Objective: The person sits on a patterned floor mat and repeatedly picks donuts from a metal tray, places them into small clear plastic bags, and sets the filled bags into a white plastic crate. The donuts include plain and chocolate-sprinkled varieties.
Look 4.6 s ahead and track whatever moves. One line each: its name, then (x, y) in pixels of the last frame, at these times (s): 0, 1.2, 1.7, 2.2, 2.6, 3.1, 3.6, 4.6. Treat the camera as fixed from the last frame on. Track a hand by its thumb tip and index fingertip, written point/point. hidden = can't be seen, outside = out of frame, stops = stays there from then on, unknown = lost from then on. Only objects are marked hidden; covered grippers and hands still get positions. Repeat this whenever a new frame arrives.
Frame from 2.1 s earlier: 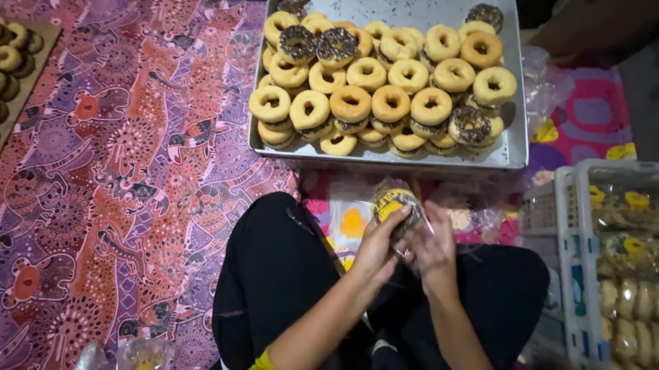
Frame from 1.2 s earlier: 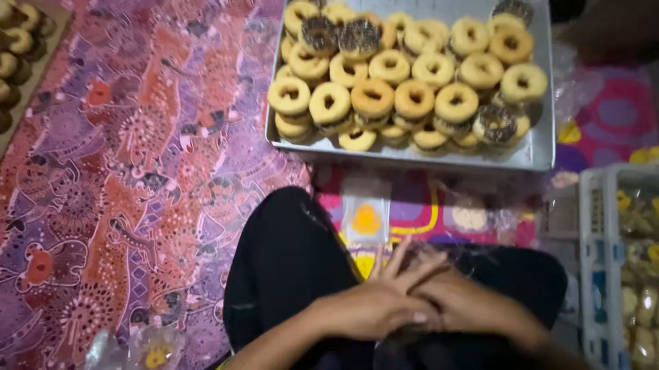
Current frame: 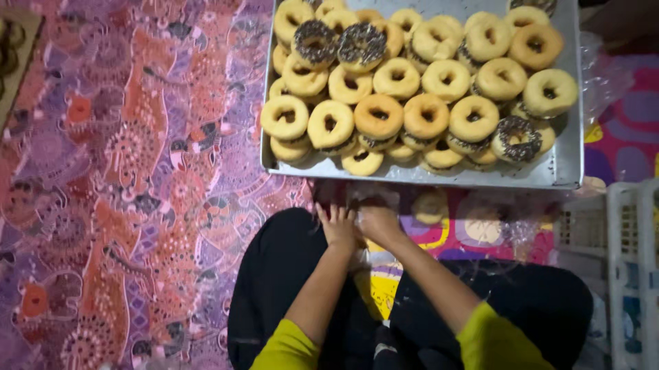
chocolate-sprinkled donut with pale base: (474, 118) (425, 284) (435, 289) outside outside (305, 293) (435, 214) (435, 214)
chocolate-sprinkled donut with golden base: (378, 116) (378, 116) (378, 116) (378, 116) (378, 116) (378, 116) (378, 116) (393, 147)
clear bag with yellow logo: hidden (398, 224) (427, 257) (455, 358) (415, 367) (305, 293) (435, 214) (435, 214)
clear bag with yellow logo: hidden hidden hidden (376, 232) (376, 232) (376, 232) (376, 232) (330, 199)
left hand: (364, 245)/(353, 210) (373, 214)/(398, 205) (423, 252)/(414, 235) (441, 346)/(445, 336) (409, 337)/(425, 322) (299, 305)/(292, 292) (363, 233)/(355, 202) (298, 187)/(323, 170)
right hand: (369, 219)/(371, 214) (450, 270)/(425, 251) (450, 285)/(477, 252) (484, 308)/(486, 291) (413, 356)/(406, 337) (335, 294)/(337, 281) (392, 211)/(394, 206) (406, 166)/(408, 167)

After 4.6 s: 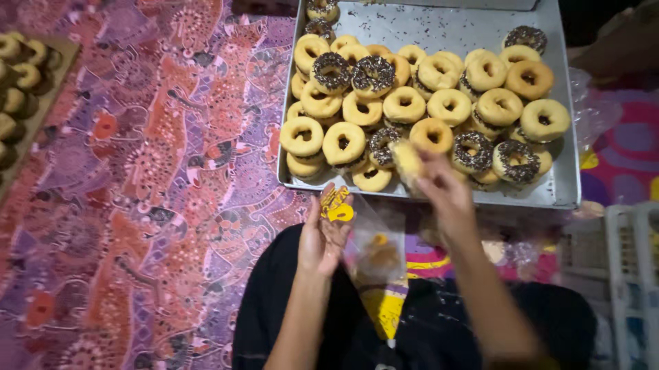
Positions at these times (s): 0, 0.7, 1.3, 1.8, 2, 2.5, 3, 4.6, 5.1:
chocolate-sprinkled donut with golden base: (408, 162) (419, 263) outside outside (384, 307) (314, 300) (447, 230) hidden hidden
clear bag with yellow logo: (342, 211) (413, 255) (448, 362) outside (385, 311) (315, 302) (445, 229) hidden hidden
left hand: (311, 198)/(334, 184) (420, 266)/(422, 242) (430, 330)/(434, 325) (410, 326)/(432, 321) (367, 303)/(366, 296) (297, 306)/(299, 297) (433, 228)/(415, 236) (412, 313)/(415, 316) (360, 240)/(354, 232)
right hand: (416, 182)/(417, 183) (435, 285)/(457, 246) (461, 324)/(457, 304) (414, 352)/(404, 330) (401, 283)/(390, 282) (371, 326)/(367, 321) (448, 232)/(462, 230) outside (516, 287)/(518, 273)

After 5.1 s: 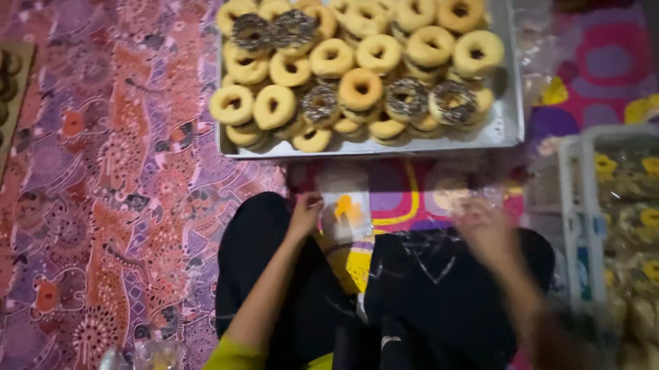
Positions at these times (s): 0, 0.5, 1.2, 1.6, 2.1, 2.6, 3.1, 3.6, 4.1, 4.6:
chocolate-sprinkled donut with pale base: (274, 106) (274, 106) (274, 106) (274, 106) (334, 241) (345, 209) (364, 298) (346, 295) (277, 262) hidden
clear bag with yellow logo: (346, 209) (346, 209) (342, 220) (258, 210) (286, 200) (343, 205) (365, 294) (347, 297) (276, 263) hidden
left hand: (323, 203)/(319, 196) (329, 207)/(318, 195) (326, 210)/(315, 191) (236, 199)/(248, 191) (241, 182)/(270, 164) (343, 221)/(336, 195) (346, 268)/(350, 262) (337, 281)/(346, 272) (249, 274)/(251, 271) (328, 215)/(312, 185)
right hand: (462, 226)/(464, 212) (352, 247)/(365, 197) (318, 208)/(320, 208) (285, 193)/(268, 177) (349, 214)/(334, 203) (355, 244)/(370, 205) (359, 251)/(345, 236) (341, 301)/(340, 290) (294, 260)/(298, 252) (364, 186)/(368, 178)

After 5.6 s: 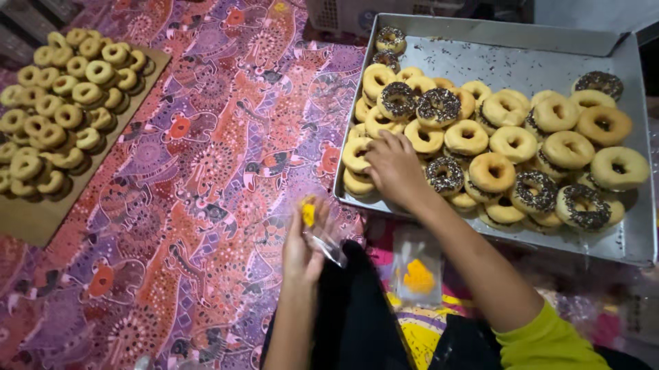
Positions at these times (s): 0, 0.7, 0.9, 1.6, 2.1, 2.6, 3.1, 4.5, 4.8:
chocolate-sprinkled donut with pale base: (359, 154) (436, 289) (444, 287) (427, 327) (415, 357) (364, 321) (481, 260) stops
chocolate-sprinkled donut: (583, 207) (583, 207) (583, 207) (583, 207) (583, 207) (583, 207) (583, 207) (566, 318) (485, 303)
clear bag with yellow logo: (319, 230) (431, 279) (441, 285) (425, 326) (414, 356) (364, 323) (481, 260) stops
clear bag with yellow logo: (417, 272) (417, 272) (417, 272) (417, 272) (417, 272) (417, 272) hidden (447, 255) (468, 286)
left hand: (292, 209)/(311, 198) (440, 279)/(437, 258) (445, 290)/(424, 263) outside (393, 322)/(398, 317) (345, 329)/(344, 317) (407, 276)/(402, 243) (429, 245)/(454, 244) (471, 282)/(470, 274)
right hand: (370, 169)/(369, 157) (456, 316)/(460, 274) (472, 329)/(495, 304) outside/(505, 364) (448, 315)/(428, 313) (383, 313)/(387, 302) (416, 258)/(418, 257) (539, 322)/(632, 285) (499, 341)/(580, 294)

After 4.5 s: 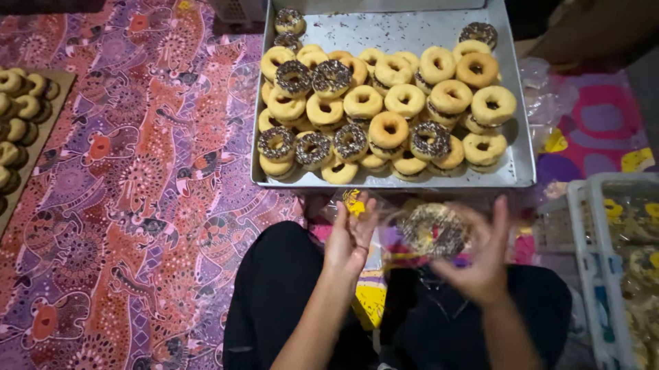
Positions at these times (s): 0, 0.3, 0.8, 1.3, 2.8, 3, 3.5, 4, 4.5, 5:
chocolate-sprinkled donut: (432, 230) (385, 239) (410, 281) (405, 342) (349, 272) (399, 226) (414, 284) hidden hidden hidden
clear bag with yellow logo: (357, 209) (373, 231) (411, 285) (412, 339) (348, 272) (398, 227) (422, 283) hidden hidden hidden
left hand: (342, 204)/(365, 199) (376, 226)/(377, 220) (385, 253)/(388, 240) (402, 334)/(414, 334) (331, 280)/(332, 269) (381, 233)/(380, 225) (397, 284)/(402, 277) (419, 328)/(453, 358) (440, 333)/(460, 337) (383, 295)/(399, 296)
right hand: (431, 243)/(481, 190) (398, 268)/(447, 209) (415, 256)/(413, 246) (467, 284)/(466, 237) (378, 269)/(374, 254) (408, 227)/(411, 221) (443, 323)/(425, 296) outside (620, 367)/(653, 357) outside

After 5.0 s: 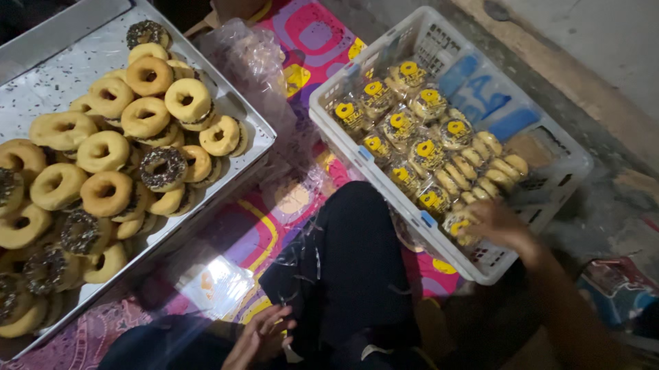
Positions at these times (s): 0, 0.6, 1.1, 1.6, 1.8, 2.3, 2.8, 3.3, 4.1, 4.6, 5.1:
chocolate-sprinkled donut: (163, 169) (163, 169) (163, 169) (163, 169) (163, 169) (163, 169) (171, 174) (208, 307) (238, 323) (205, 337) (173, 351)
clear bag with yellow logo: (211, 284) (211, 284) (211, 284) (211, 284) (211, 284) (195, 297) (129, 322) (159, 327) (220, 336) (185, 353) (150, 368)
left hand: (251, 331)/(275, 309) (198, 363)/(218, 332) (159, 341)/(171, 314) (222, 306)/(186, 287) (224, 309)/(185, 292) (185, 297)/(158, 298) (98, 330)/(116, 304) (145, 317)/(154, 293) (197, 344)/(199, 327) outside outside
right hand: (465, 227)/(468, 208) (444, 180)/(446, 164) unknown

